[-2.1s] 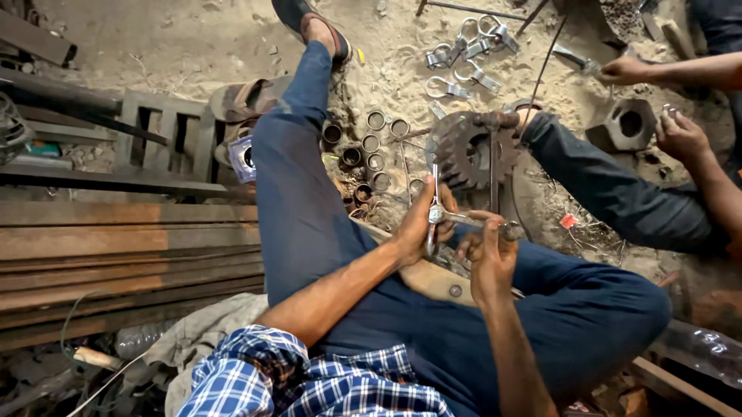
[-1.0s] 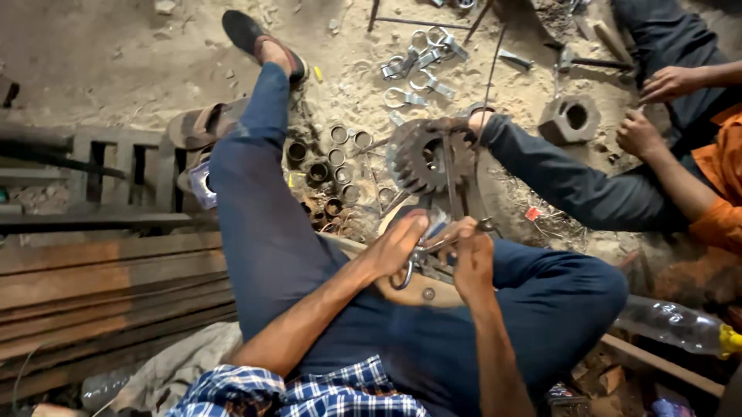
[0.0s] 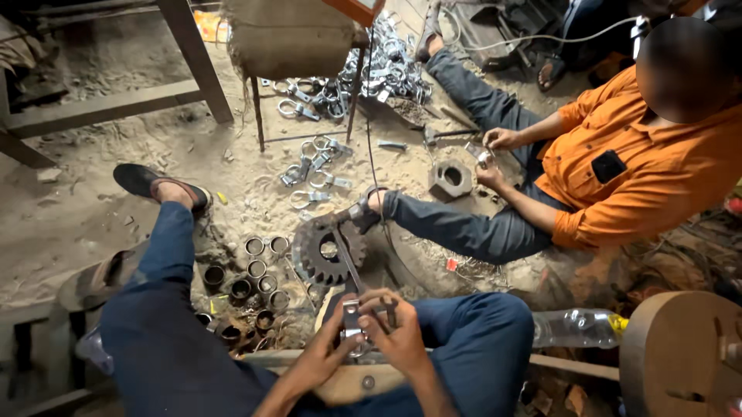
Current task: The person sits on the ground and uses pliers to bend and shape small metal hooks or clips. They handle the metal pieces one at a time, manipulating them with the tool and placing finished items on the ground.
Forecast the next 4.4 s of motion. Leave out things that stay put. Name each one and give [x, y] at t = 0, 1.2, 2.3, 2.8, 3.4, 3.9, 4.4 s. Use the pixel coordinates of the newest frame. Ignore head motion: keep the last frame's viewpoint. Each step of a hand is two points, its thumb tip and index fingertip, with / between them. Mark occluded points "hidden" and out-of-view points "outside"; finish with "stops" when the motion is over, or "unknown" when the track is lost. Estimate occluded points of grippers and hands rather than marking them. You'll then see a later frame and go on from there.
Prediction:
shiny metal ring clamp: [352, 326] [344, 339] [350, 339] [317, 307] [345, 362] [352, 379] [352, 370]
steel wrench: [380, 308] [398, 308] [373, 312] [350, 301] [371, 321] [367, 344] [367, 339]
left hand: [358, 339]/[352, 300] [342, 304]/[350, 327] [350, 310]/[359, 334] [311, 281]/[323, 300] [353, 344]/[361, 353] [362, 363]/[366, 377] [359, 352]/[369, 355]
right hand: [362, 318]/[363, 313] [419, 289]/[409, 284] [395, 285]/[387, 295] [384, 294]/[368, 299] [401, 286]/[383, 308] [381, 301]/[376, 327] [385, 296]/[380, 322]

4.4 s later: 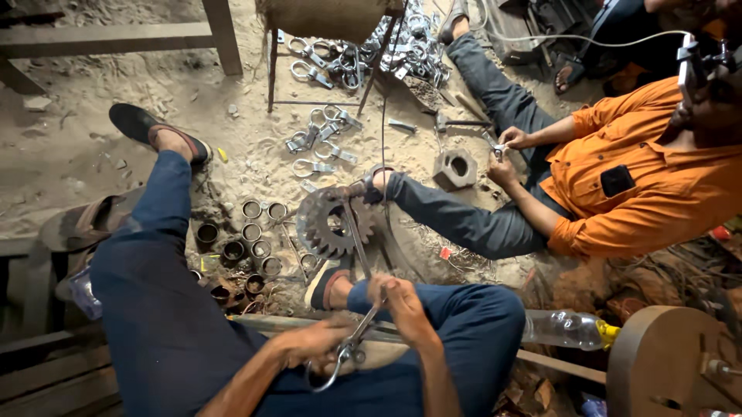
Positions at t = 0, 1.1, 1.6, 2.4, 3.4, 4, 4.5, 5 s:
shiny metal ring clamp: [344, 349] [316, 311] [331, 318] [347, 290] [348, 279] [428, 234] [418, 229] [383, 276]
steel wrench: [366, 321] [350, 296] [363, 304] [420, 295] hidden hidden hidden hidden
left hand: [353, 332]/[362, 336] [309, 271]/[329, 285] [327, 281]/[343, 297] [344, 286]/[350, 276] [327, 275]/[343, 264] [285, 254]/[304, 251] [282, 258]/[298, 257] [307, 276]/[316, 274]
right hand: [389, 280]/[381, 305] [382, 275]/[360, 285] [400, 278]/[379, 291] [451, 267]/[431, 288] [387, 280]/[379, 280] [444, 240]/[432, 245] [434, 246]/[426, 252] [399, 272]/[396, 277]

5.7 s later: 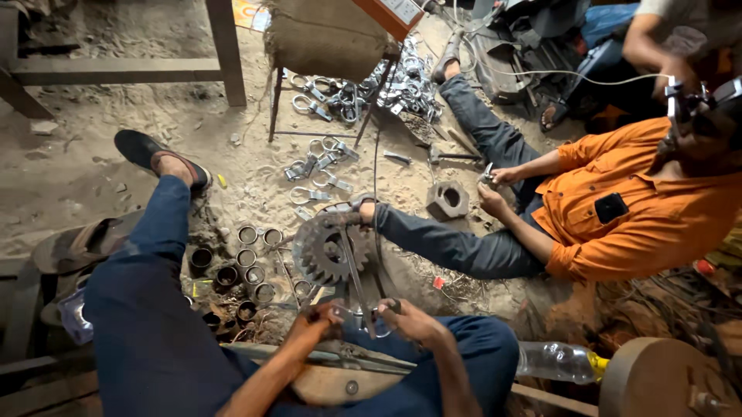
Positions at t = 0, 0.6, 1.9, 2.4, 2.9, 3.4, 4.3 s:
left hand: [333, 318]/[338, 305] [329, 315]/[331, 309] [324, 319]/[329, 315] [324, 315]/[327, 315] [325, 315]/[330, 315] [329, 315]/[343, 308] [347, 335]/[350, 321]

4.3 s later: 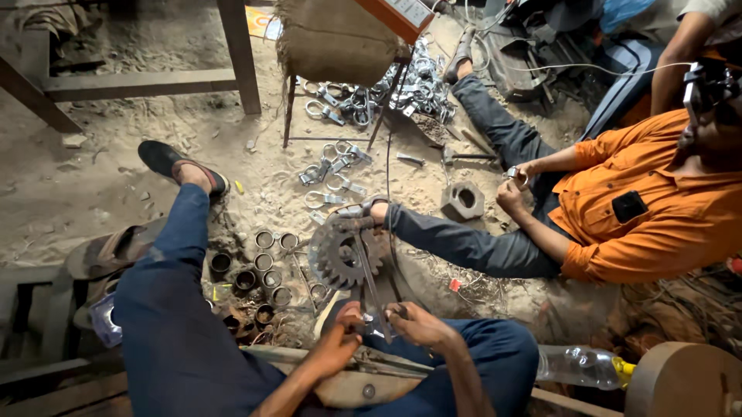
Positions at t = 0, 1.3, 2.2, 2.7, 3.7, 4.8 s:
right hand: [388, 316]/[394, 328] [448, 337]/[464, 339] [459, 336]/[462, 341] [449, 322]/[454, 325] [454, 345]/[460, 349] [482, 358]/[488, 348]

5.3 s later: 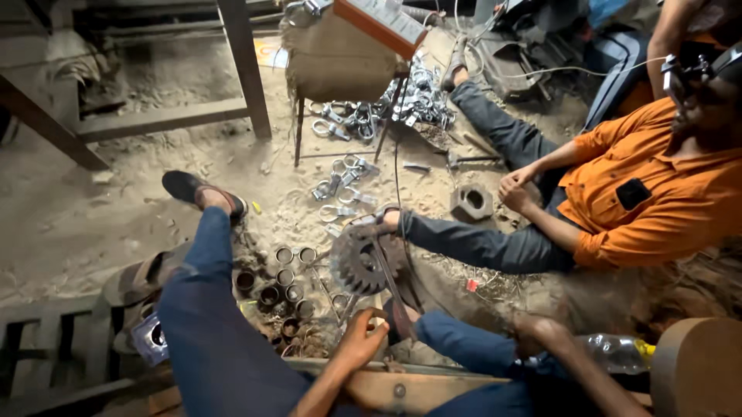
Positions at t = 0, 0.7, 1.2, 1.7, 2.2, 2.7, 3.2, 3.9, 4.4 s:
shiny metal ring clamp: hidden hidden hidden hidden [405, 331] [401, 335] [387, 336] [371, 321] [377, 323]
steel wrench: hidden hidden hidden hidden [429, 310] [430, 315] [424, 312] [416, 308] [409, 311]
left hand: [386, 324]/[384, 313] [385, 321]/[383, 312] [387, 319]/[385, 311] [385, 329]/[382, 319] [389, 340]/[377, 316] [391, 339]/[382, 336] [376, 333]/[371, 336] [349, 313]/[356, 320] [364, 316]/[372, 314]
right hand: [516, 346]/[520, 332] [520, 355]/[526, 339] [518, 337]/[521, 332] [477, 306]/[488, 296] [415, 319]/[417, 323] [414, 319]/[417, 325] [403, 321]/[399, 326] [406, 309]/[402, 322] [401, 314]/[390, 319]

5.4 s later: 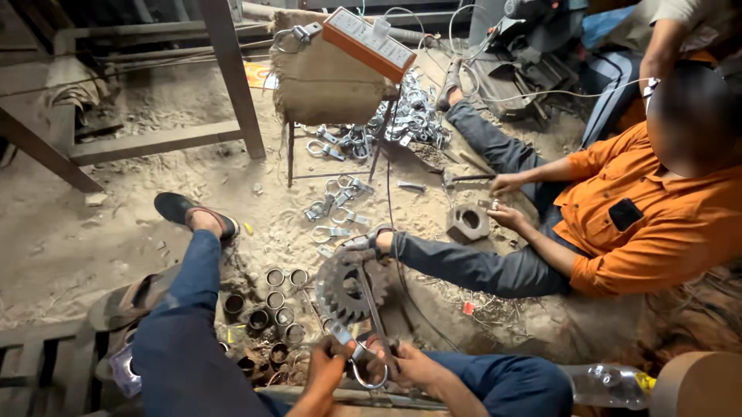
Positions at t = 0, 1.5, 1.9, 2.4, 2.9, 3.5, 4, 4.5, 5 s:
shiny metal ring clamp: [358, 353] [365, 348] [364, 351] [360, 349] [372, 351] [371, 355] [369, 354] [369, 360] [442, 325]
left hand: [352, 342]/[346, 347] [363, 351]/[365, 365] [361, 350]/[364, 367] [354, 347]/[360, 361] [373, 360]/[370, 370] [377, 364]/[374, 354] [357, 344]/[365, 348] [346, 346]/[360, 353] [344, 340]/[350, 337]
right hand: [380, 355]/[372, 356] [392, 342]/[396, 354] [391, 347]/[387, 359] [384, 351]/[376, 350] [395, 341]/[399, 352] [396, 350]/[401, 360] [389, 355]/[391, 366] [393, 361]/[388, 346] [443, 313]/[453, 308]

